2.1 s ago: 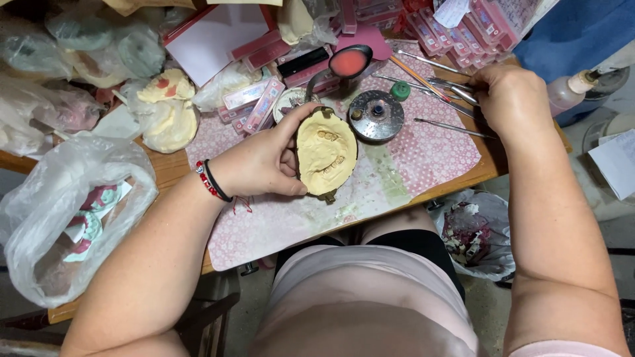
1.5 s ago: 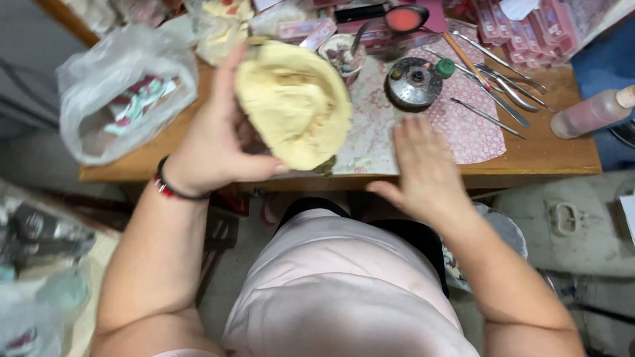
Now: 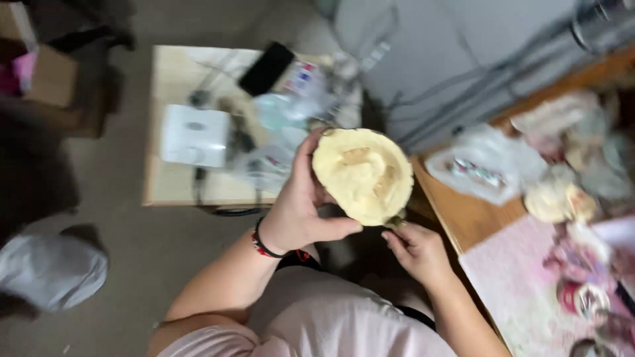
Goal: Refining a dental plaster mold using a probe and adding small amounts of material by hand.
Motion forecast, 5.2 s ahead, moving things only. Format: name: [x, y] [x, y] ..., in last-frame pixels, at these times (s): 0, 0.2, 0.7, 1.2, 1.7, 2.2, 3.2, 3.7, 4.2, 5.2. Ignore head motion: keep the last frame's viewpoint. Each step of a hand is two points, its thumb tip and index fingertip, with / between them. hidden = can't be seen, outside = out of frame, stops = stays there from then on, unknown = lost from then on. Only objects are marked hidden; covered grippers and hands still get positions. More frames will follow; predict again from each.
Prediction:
yellow plaster mold in metal flask, two short tooth rows: [362, 176] [306, 166] outside outside outside outside outside outside stops
left hand: [356, 226]/[327, 133] [281, 237]/[209, 112] outside outside outside outside outside outside outside outside
right hand: [386, 236]/[386, 233] [345, 236]/[342, 209] [6, 221]/outside outside outside outside outside outside outside outside

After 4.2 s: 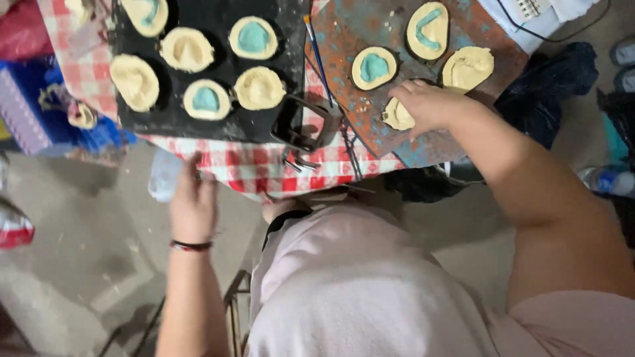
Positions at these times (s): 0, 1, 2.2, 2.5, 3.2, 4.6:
yellow plaster mold in metal flask, full tooth arch: [401, 111] [380, 165] [381, 170] [384, 164] [380, 175] outside
round plaster mold with solid teal center: [374, 67] [374, 67] [374, 67] [374, 67] hidden outside
left hand: [208, 172]/[196, 151] [363, 144]/[368, 140] [378, 144]/[374, 135] [385, 139]/[369, 116] [381, 153]/[365, 120] outside
right hand: [412, 145]/[393, 95] [392, 195]/[369, 135] [417, 79]/[410, 76] [380, 103]/[371, 42] unknown

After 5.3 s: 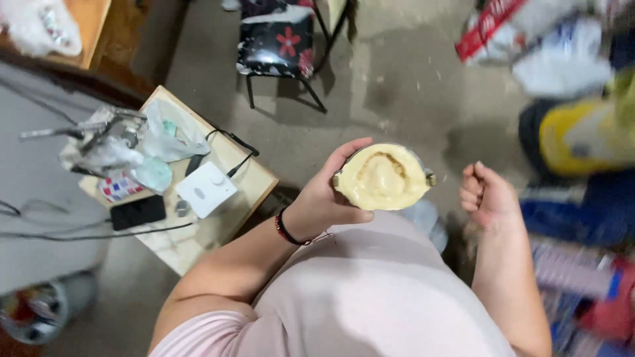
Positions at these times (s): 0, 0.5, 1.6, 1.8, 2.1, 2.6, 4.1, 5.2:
yellow plaster mold in metal flask, full tooth arch: [383, 178] [362, 68] outside outside outside outside outside outside
left hand: [370, 219]/[367, 146] [379, 117]/[329, 72] outside outside outside outside outside outside
right hand: [476, 167]/[469, 175] [481, 63]/[476, 72] outside outside outside outside outside outside

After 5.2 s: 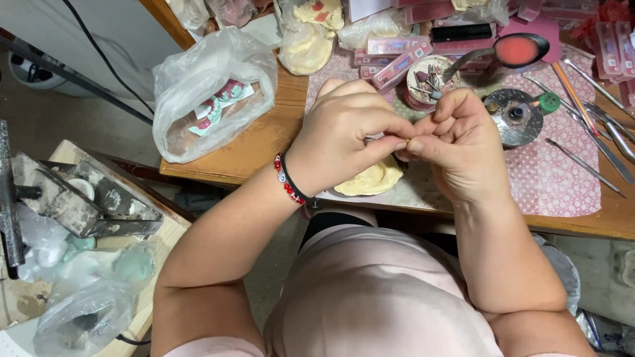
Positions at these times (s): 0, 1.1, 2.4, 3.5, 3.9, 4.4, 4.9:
left hand: [409, 138]/[410, 138] [379, 159]/[379, 163] [378, 154]/[394, 155] [396, 141]/[399, 133] [399, 123]/[388, 130] [372, 153]/[370, 152] [363, 152]/[367, 153]
right hand: [412, 143]/[441, 119] [456, 121]/[480, 121] [423, 144]/[428, 138] [403, 143]/[426, 127] [400, 138]/[421, 123] [439, 125]/[452, 118] [454, 118]/[473, 113]

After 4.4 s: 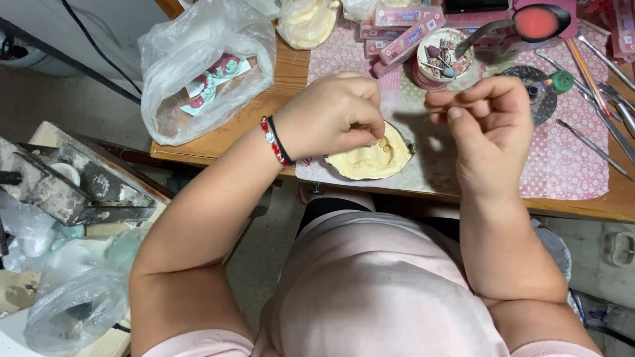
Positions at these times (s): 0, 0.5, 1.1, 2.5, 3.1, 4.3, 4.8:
small artificial teeth: hidden hidden hidden hidden [436, 94] [400, 107] hidden
left hand: [380, 136]/[378, 136] [368, 135]/[373, 137] [370, 130]/[393, 121] [398, 118]/[412, 110] [426, 99]/[425, 98] [394, 108]/[390, 105] [359, 90]/[334, 111]
right hand: [452, 106]/[468, 99] [469, 98]/[490, 94] [469, 101]/[490, 95] [441, 125]/[444, 125] [429, 103]/[448, 100] [418, 109]/[439, 97] [463, 99]/[443, 95]

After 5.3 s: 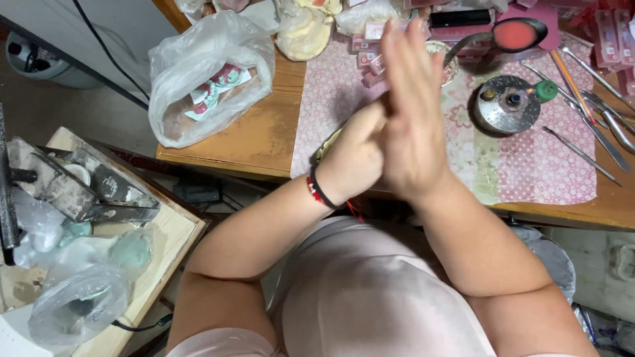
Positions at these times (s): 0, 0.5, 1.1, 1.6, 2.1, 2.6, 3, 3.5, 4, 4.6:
left hand: [393, 120]/[402, 122] [355, 128]/[328, 52] [345, 165]/[343, 111] [342, 163]/[343, 117] [337, 163]/[339, 119] [348, 145]/[350, 102] [393, 117]/[399, 100] [389, 109]/[394, 104] [361, 135]/[358, 133] [359, 131]/[355, 134]
right hand: [398, 124]/[397, 34] [395, 125]/[377, 111] [382, 129]/[369, 129] [379, 131]/[369, 128] [394, 130]/[390, 120] [402, 121]/[402, 112] [395, 118]/[432, 104] [396, 108]/[427, 98] [427, 101]/[436, 92] [436, 97]/[446, 88]

